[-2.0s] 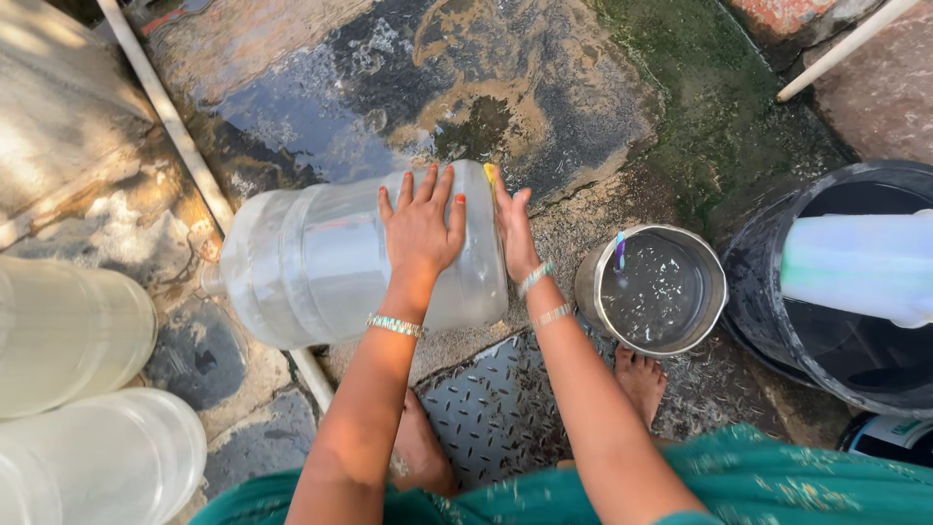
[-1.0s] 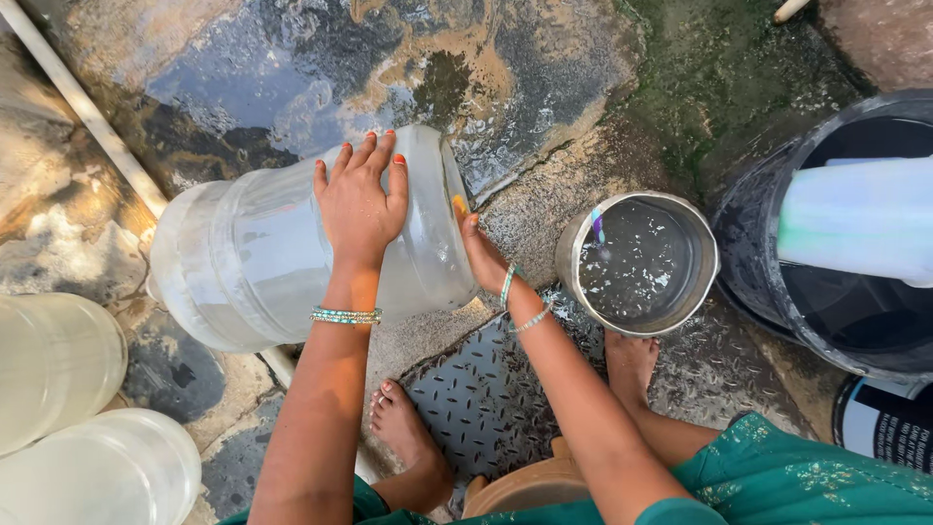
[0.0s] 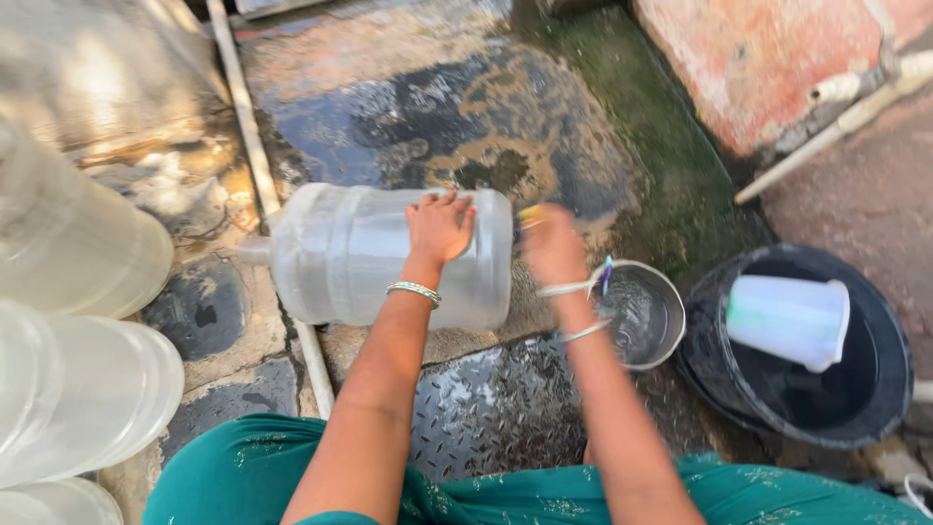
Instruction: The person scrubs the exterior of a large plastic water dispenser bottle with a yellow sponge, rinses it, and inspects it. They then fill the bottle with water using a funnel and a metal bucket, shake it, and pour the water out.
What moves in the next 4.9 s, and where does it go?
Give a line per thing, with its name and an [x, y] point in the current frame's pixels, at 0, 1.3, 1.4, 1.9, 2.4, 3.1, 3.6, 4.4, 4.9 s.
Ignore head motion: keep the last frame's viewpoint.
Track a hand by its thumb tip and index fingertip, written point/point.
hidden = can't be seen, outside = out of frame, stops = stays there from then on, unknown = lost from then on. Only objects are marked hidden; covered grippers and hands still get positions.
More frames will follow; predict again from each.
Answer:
large clear plastic water bottle: [391, 257] [467, 252] [465, 252] [464, 250] [475, 248] [478, 261] [479, 253] [478, 249] [471, 247]
small yellow sponge: [529, 216] [539, 172] [533, 168] [514, 198] [417, 273] [432, 253] [443, 239] [580, 226] [476, 264]
left hand: [470, 213]/[467, 198] [377, 255]/[358, 243] [375, 255]/[360, 241] [365, 256]/[356, 240] [369, 250]/[360, 233] [382, 248]/[354, 246] [378, 235]/[352, 234] [380, 230]/[358, 225] [364, 236]/[348, 234]
right hand: [533, 228]/[538, 221] [503, 188]/[528, 173] [491, 176]/[520, 169] [487, 235]/[506, 201] [410, 333]/[414, 292] [566, 218]/[600, 226] [426, 278]/[445, 244] [539, 248]/[588, 216] [445, 310]/[457, 267]

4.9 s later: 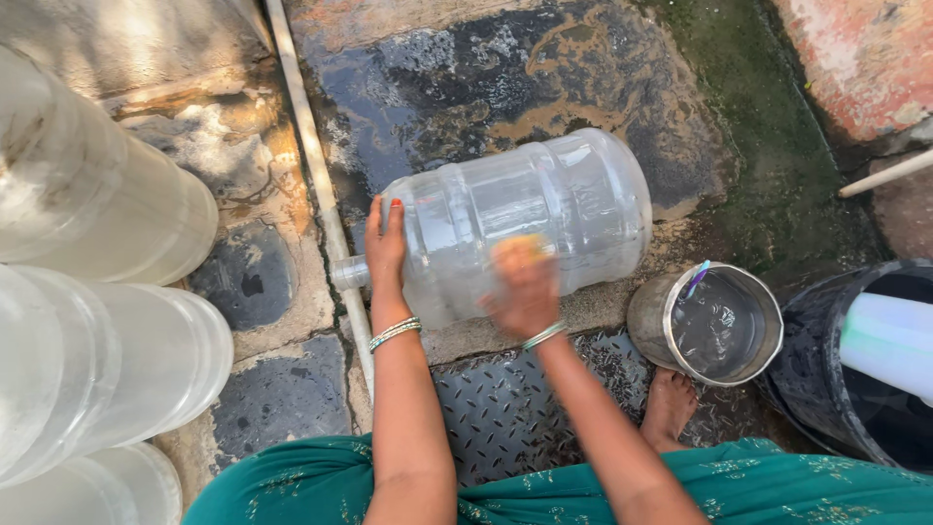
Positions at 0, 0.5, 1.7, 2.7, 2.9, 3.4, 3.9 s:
small yellow sponge: [520, 249] hidden [460, 274] [490, 233] [484, 247] [565, 223] [651, 197]
left hand: [396, 206]/[377, 201] [407, 233]/[376, 222] [422, 207]/[390, 198] [423, 215]/[382, 217] [422, 213]/[381, 215] [404, 227]/[377, 218] [391, 215]/[368, 211]
right hand: [481, 296]/[499, 251] [620, 216]/[647, 219] [438, 329]/[443, 281] [460, 283]/[483, 242] [466, 296]/[485, 252] [622, 228]/[648, 234] [600, 232]/[637, 194]

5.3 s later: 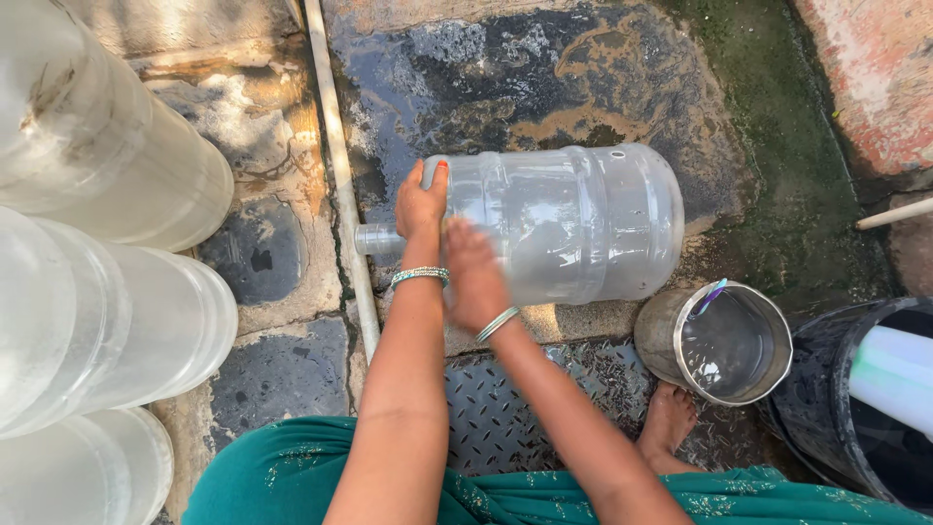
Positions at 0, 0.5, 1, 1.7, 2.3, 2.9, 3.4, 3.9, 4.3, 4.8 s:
large clear plastic water bottle: [547, 226] [529, 215] [539, 228] [543, 233] [531, 208] [534, 202] [531, 209] stops
small yellow sponge: [449, 225] [676, 233] [491, 225] [475, 262] [585, 311] [538, 342] stops
left hand: [445, 166]/[417, 161] [407, 219]/[388, 205] [431, 200]/[403, 187] [436, 204]/[411, 192] [419, 159]/[408, 157] [544, 167]/[507, 141] [550, 180]/[513, 150] [552, 176]/[514, 148] [554, 172]/[519, 144] [550, 174]/[518, 154]
right hand: [440, 283]/[462, 223] [644, 230]/[658, 237] [456, 282]/[496, 224] [448, 306]/[467, 252] [585, 316]/[588, 303] [569, 311]/[570, 291] [575, 303]/[574, 298] [718, 327]/[719, 321] [688, 304]/[699, 305] [594, 345]/[594, 343]

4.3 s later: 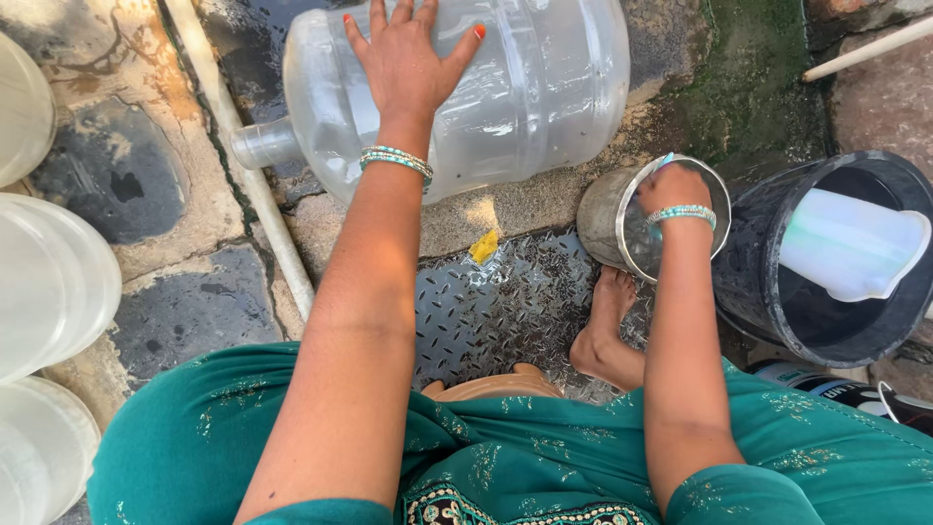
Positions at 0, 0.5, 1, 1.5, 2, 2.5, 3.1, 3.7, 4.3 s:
large clear plastic water bottle: [455, 90] [453, 94] [450, 94] [457, 94] [454, 95] [477, 124] outside [536, 17] outside
left hand: [478, 31]/outside [473, 35]/[432, 8] [470, 37]/[425, 10] [472, 42]/[428, 5] [485, 63]/[434, 13] [286, 119]/[252, 150] outside outside outside
right hand: [643, 191]/[653, 191] [546, 244]/[546, 241] [532, 241]/[522, 230] [526, 235]/[527, 232] [637, 207]/[651, 209] [621, 38]/[648, 56] outside outside outside

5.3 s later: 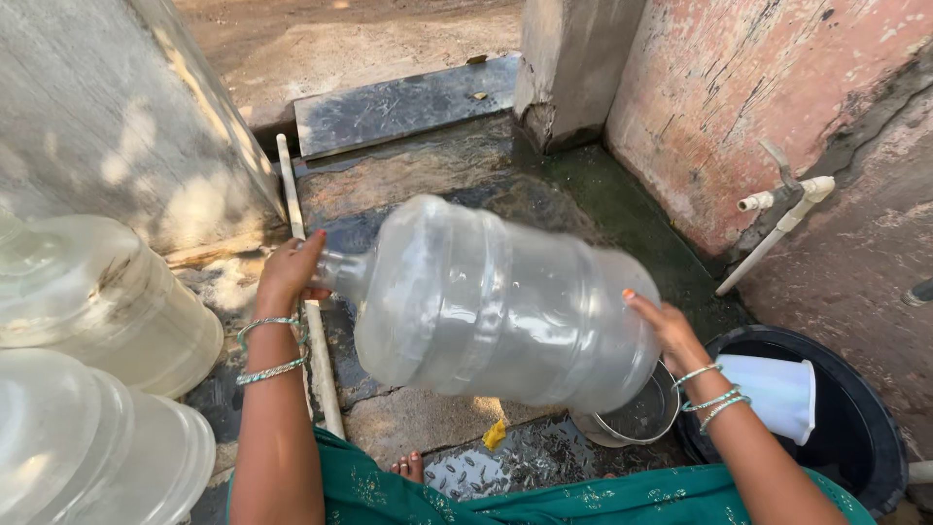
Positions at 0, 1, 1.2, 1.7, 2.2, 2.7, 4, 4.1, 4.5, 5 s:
large clear plastic water bottle: [503, 309] [518, 343] [533, 248] [531, 206] [503, 216] [516, 220] [491, 303] [506, 241] [533, 183] [491, 322]
left hand: [325, 230]/[321, 251] [344, 282]/[341, 300] [307, 240]/[313, 241] [277, 229]/[302, 237] [223, 206]/[242, 202] [261, 221]/[290, 232] [300, 252]/[305, 273] [258, 230]/[273, 230] [190, 222]/[211, 225] [312, 267]/[316, 297]
right hand: [629, 292]/[632, 302] [627, 307]/[642, 321] [668, 273]/[682, 252] [654, 289]/[683, 233] [655, 261]/[674, 224] [645, 290]/[679, 244] [607, 271]/[616, 290] [644, 254]/[654, 232] [639, 304]/[669, 258] [603, 281]/[611, 308]

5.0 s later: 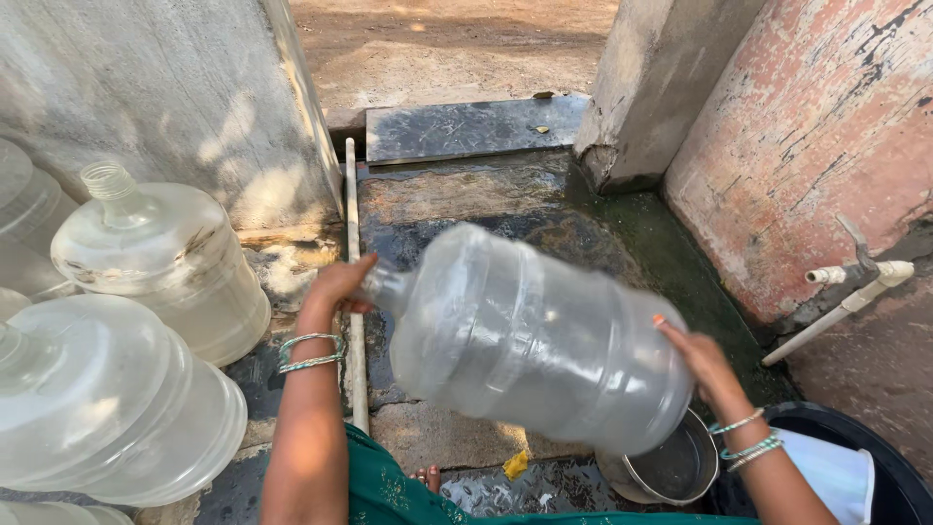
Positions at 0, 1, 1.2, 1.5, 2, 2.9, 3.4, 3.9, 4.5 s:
large clear plastic water bottle: [536, 341] [540, 318] [622, 200] [618, 231] [490, 332] [526, 328] [555, 210] [497, 357] [569, 260]
left hand: [374, 256]/[370, 286] [368, 241]/[366, 270] [315, 209]/[327, 202] [294, 207]/[318, 209] [378, 208]/[358, 182] [542, 258]/[537, 236] [333, 202]/[318, 202] [426, 270]/[377, 272] [482, 274]/[409, 193]
right hand: [659, 322]/[660, 350] [665, 313]/[676, 338] [752, 337]/[798, 291] [706, 355]/[771, 315] [616, 358]/[612, 360] [519, 266]/[551, 248] [762, 243]/[757, 190] [651, 377]/[632, 404] [729, 345]/[706, 337]

